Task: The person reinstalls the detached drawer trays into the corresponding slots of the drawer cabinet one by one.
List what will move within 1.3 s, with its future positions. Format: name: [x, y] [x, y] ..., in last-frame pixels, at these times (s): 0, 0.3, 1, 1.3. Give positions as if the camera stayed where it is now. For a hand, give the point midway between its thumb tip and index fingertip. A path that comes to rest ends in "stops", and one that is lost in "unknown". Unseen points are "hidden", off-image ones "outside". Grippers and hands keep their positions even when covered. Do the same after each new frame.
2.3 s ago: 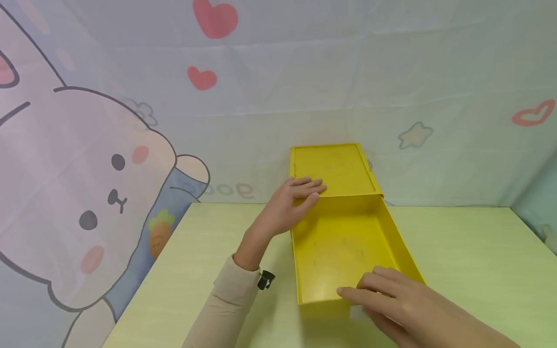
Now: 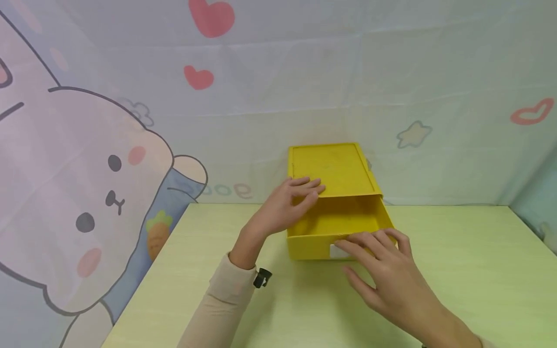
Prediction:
right hand: [333, 251] [326, 249] [331, 244] [331, 236]

